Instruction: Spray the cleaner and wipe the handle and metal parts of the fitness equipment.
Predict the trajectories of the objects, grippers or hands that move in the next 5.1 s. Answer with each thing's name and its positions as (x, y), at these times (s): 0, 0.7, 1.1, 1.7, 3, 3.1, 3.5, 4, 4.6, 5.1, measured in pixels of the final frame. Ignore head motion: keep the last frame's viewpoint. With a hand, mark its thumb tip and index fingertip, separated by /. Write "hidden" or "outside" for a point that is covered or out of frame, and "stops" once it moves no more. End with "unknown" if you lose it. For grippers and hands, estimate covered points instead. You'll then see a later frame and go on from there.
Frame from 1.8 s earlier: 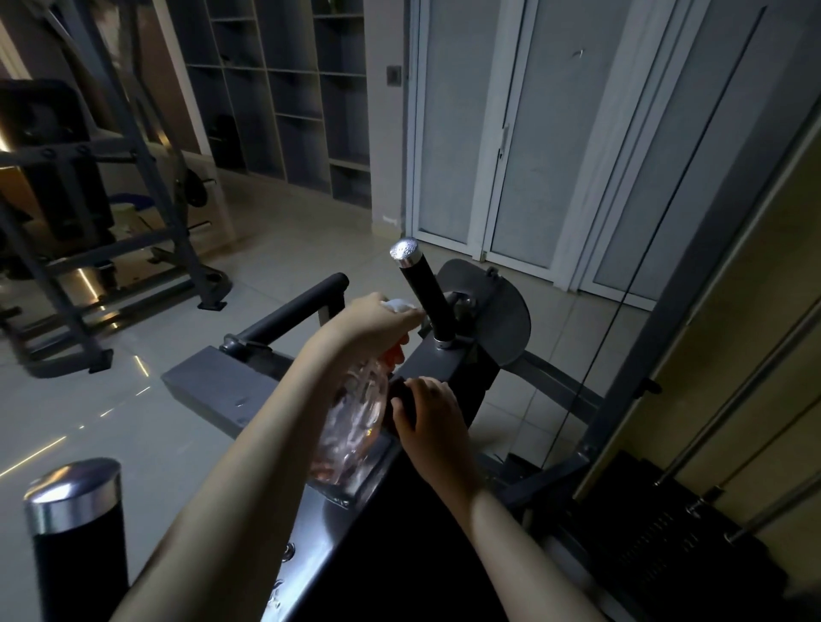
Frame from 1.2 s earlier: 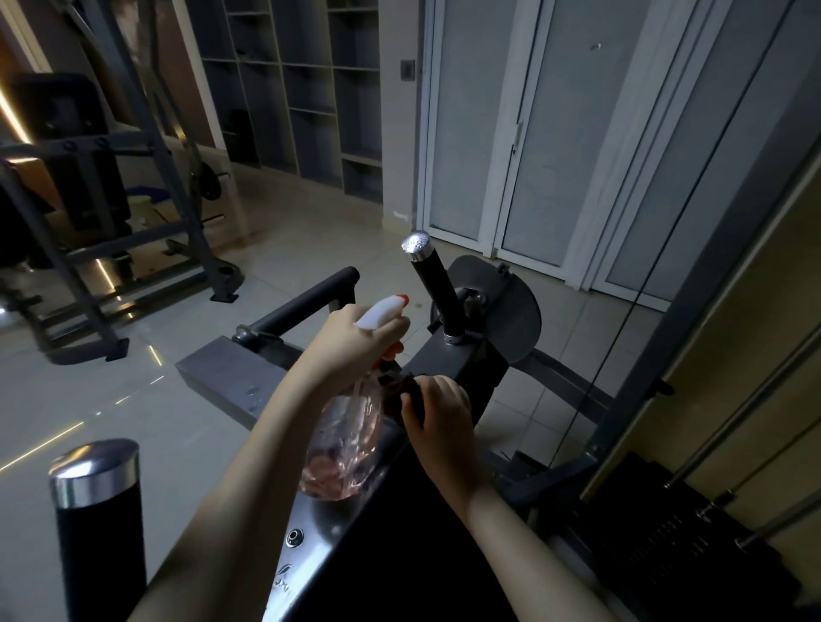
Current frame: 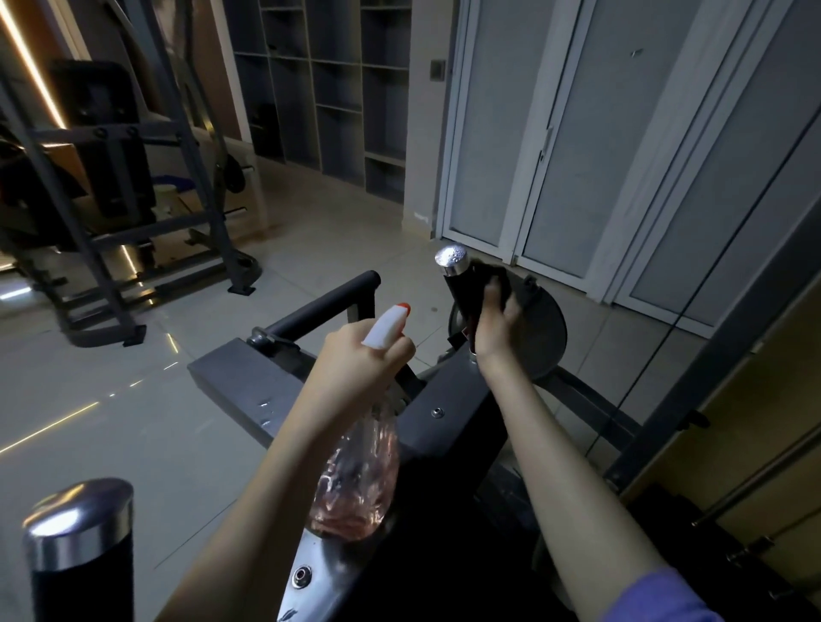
dark brown cloth: (486, 285) (493, 253) (489, 256) (431, 246) (458, 303) (456, 321) (444, 361) (492, 328) (493, 326) (488, 275)
left hand: (411, 332)/(389, 353) (401, 332)/(385, 353) (406, 334)/(391, 356) (402, 335)/(377, 361) (400, 333)/(371, 358) (395, 330)/(364, 356) (401, 335)/(378, 356) (401, 331)/(390, 354) (409, 333)/(389, 357) (419, 327)/(388, 358)
right hand: (493, 280)/(498, 281) (507, 251)/(499, 252) (509, 238)/(495, 246) (424, 224)/(428, 238) (455, 337)/(463, 347) (471, 364)/(465, 368) (436, 358)/(434, 353) (501, 326)/(495, 331) (486, 322)/(481, 333) (488, 273)/(491, 256)

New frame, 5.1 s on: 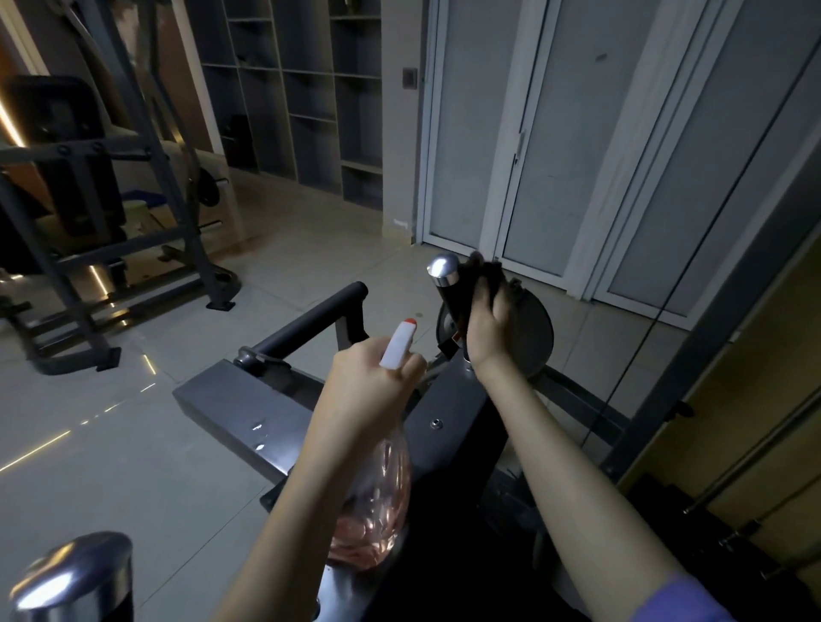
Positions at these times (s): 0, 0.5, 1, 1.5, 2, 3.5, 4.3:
dark brown cloth: (480, 282) (495, 346) (455, 252) (424, 261) (429, 273) (452, 308) (437, 373)
left hand: (417, 341)/(388, 374) (410, 341)/(386, 374) (407, 339)/(384, 373) (403, 346)/(381, 371) (399, 354)/(377, 371) (390, 343)/(371, 365) (391, 356)/(374, 372)
right hand: (480, 280)/(481, 263) (491, 346)/(490, 328) (463, 238)/(452, 244) (427, 241)/(434, 245) (434, 284)/(431, 268) (444, 322)/(422, 313) (433, 373)/(425, 373)

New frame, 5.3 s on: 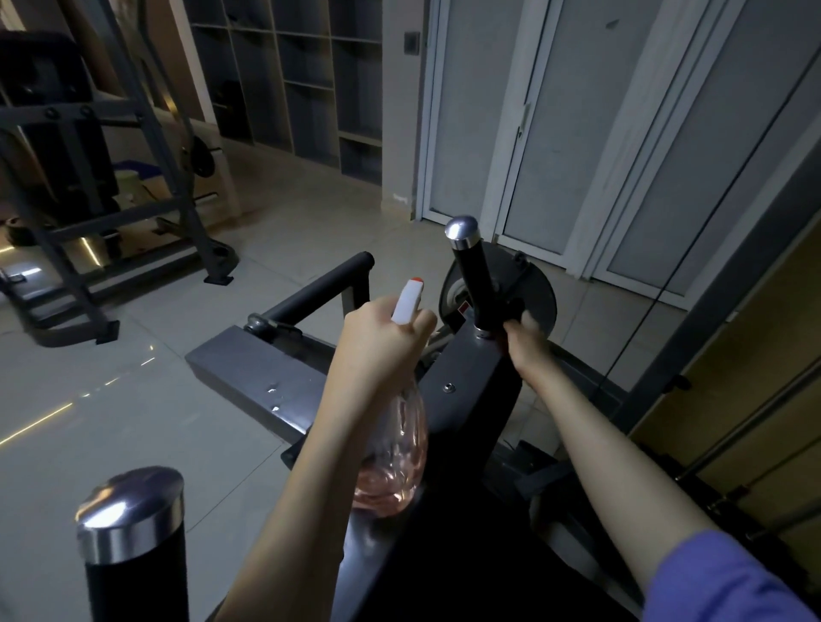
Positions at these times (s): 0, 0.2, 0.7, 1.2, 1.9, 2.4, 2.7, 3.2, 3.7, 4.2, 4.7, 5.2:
clear pink spray bottle: (394, 426) (392, 424) (393, 425) (472, 523) (531, 585) outside outside outside outside outside outside outside
dark brown cloth: (512, 321) (511, 311) (495, 335) (547, 415) (565, 426) (546, 434) (533, 382) (522, 371) (523, 388) (522, 382) (517, 393) (480, 470)
left hand: (420, 306)/(400, 334) (419, 305)/(404, 335) (430, 317)/(403, 336) (528, 385)/(501, 398) (540, 455)/(536, 482) (537, 525)/(531, 551) (520, 547)/(522, 575) (513, 534)/(508, 558) (510, 543)/(499, 557) (502, 567)/(491, 579) outside outside
right hand: (505, 320)/(500, 312) (506, 314)/(498, 316) (492, 347)/(500, 327) (553, 395)/(545, 401) (572, 402)/(563, 408) (557, 411)/(550, 413) (531, 385)/(531, 385) (516, 379)/(522, 370) (512, 401)/(511, 398) (510, 387)/(519, 379) (504, 406)/(513, 394) (479, 493)/(472, 479)

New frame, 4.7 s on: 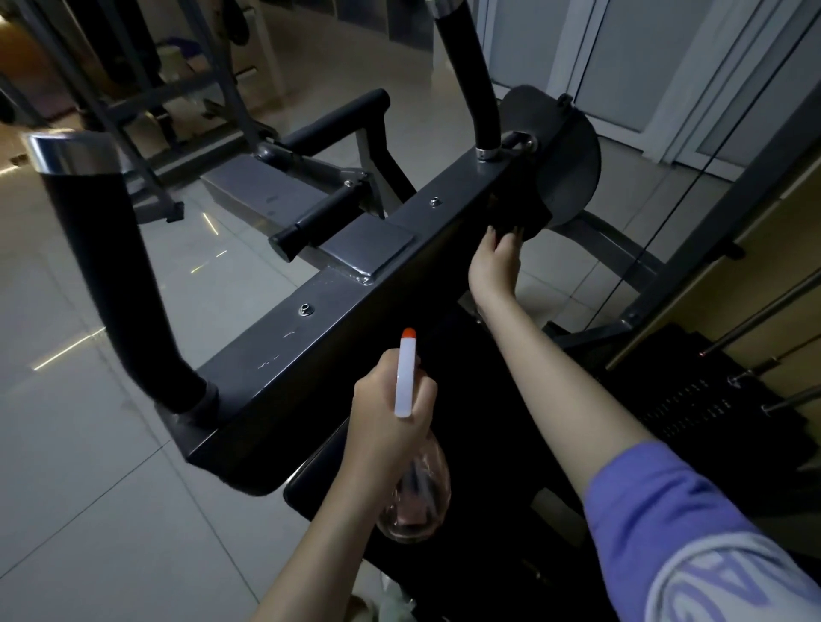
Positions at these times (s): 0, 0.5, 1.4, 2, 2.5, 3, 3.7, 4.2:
clear pink spray bottle: (413, 462) (404, 519) outside outside outside outside outside outside
dark brown cloth: (511, 218) (458, 281) (426, 297) (368, 366) (301, 434) (282, 453) (319, 441) (331, 430)
left hand: (423, 373)/(417, 391) (408, 414)/(400, 437) (322, 525)/(307, 558) (226, 590)/outside (186, 602)/outside (159, 620)/(172, 605) outside/(119, 596) (96, 596)/(119, 578)
right hand: (493, 228)/(509, 224) (452, 296)/(453, 293) (420, 317)/(430, 300) (354, 394)/(392, 358) (284, 455)/(327, 414) (261, 475)/(310, 433) (293, 446)/(336, 420) (311, 438)/(347, 414)

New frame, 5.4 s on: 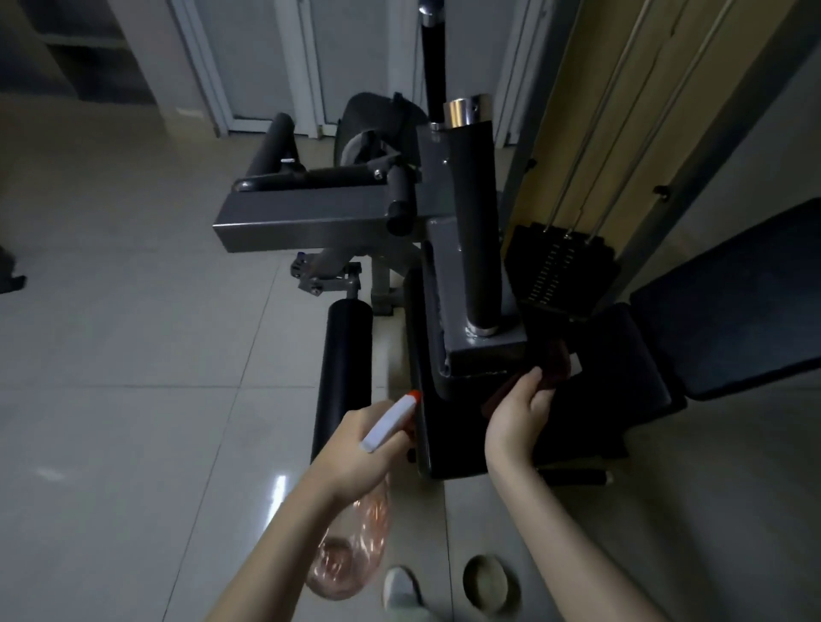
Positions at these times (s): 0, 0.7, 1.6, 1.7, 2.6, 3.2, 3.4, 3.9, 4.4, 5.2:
clear pink spray bottle: (354, 519) (272, 403) (304, 378) (313, 372) (290, 362) (291, 349) (285, 344) (290, 345) (277, 354) (290, 419)
dark brown cloth: (539, 372) (527, 399) (506, 405) (510, 406) (379, 337) (427, 291) (436, 284) (437, 306) (435, 310) (445, 427)
left hand: (412, 421)/(411, 435) (346, 370)/(360, 378) (364, 328)/(361, 339) (367, 318)/(363, 333) (354, 328)/(343, 338) (348, 310)/(342, 319) (342, 305)/(338, 312) (344, 313)/(339, 320) (337, 329)/(333, 332) (339, 421)/(354, 416)
right hand: (539, 371)/(547, 364) (515, 388)/(545, 406) (496, 391)/(528, 423) (498, 397)/(525, 421) (381, 364)/(385, 329) (420, 321)/(419, 275) (415, 293)/(416, 255) (438, 345)/(434, 300) (418, 327)/(421, 305) (447, 426)/(458, 419)

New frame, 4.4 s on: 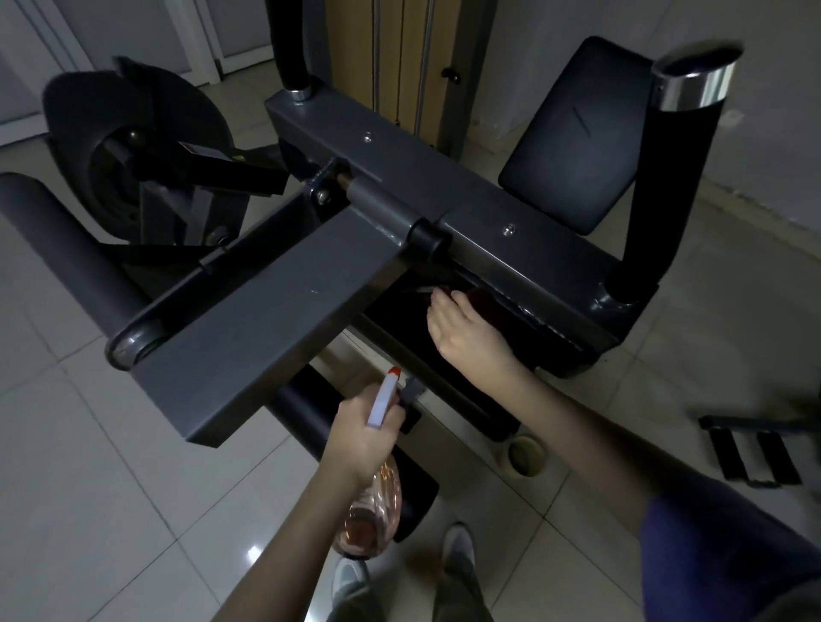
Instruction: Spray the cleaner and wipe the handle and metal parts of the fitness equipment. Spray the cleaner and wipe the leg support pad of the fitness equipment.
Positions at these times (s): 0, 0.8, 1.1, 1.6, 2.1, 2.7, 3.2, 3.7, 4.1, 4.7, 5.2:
clear pink spray bottle: (369, 492) (392, 525) (414, 526) (416, 497) (406, 472) (408, 489) (386, 456) (371, 429) (370, 424) (373, 426) (369, 437)
dark brown cloth: (455, 308) (504, 394) (499, 397) (505, 397) (506, 415) (509, 419) (509, 423) (497, 425) (495, 424) (492, 426) (468, 398)
left hand: (401, 406)/(399, 413) (437, 478)/(437, 460) (453, 482)/(458, 470) (463, 466)/(461, 479) (459, 450)/(458, 447) (462, 462)/(449, 477) (424, 422)/(420, 413) (393, 396)/(389, 387) (396, 392)/(395, 385) (394, 396)/(395, 391) (388, 397)/(387, 408)
right hand: (451, 335)/(436, 313) (509, 392)/(505, 379) (498, 397)/(499, 384) (503, 402)/(499, 404) (511, 420)/(511, 418) (515, 416)/(507, 422) (516, 422)/(504, 422) (503, 429)/(499, 416) (465, 416)/(475, 394) (479, 420)/(481, 409) (448, 398)/(460, 383)

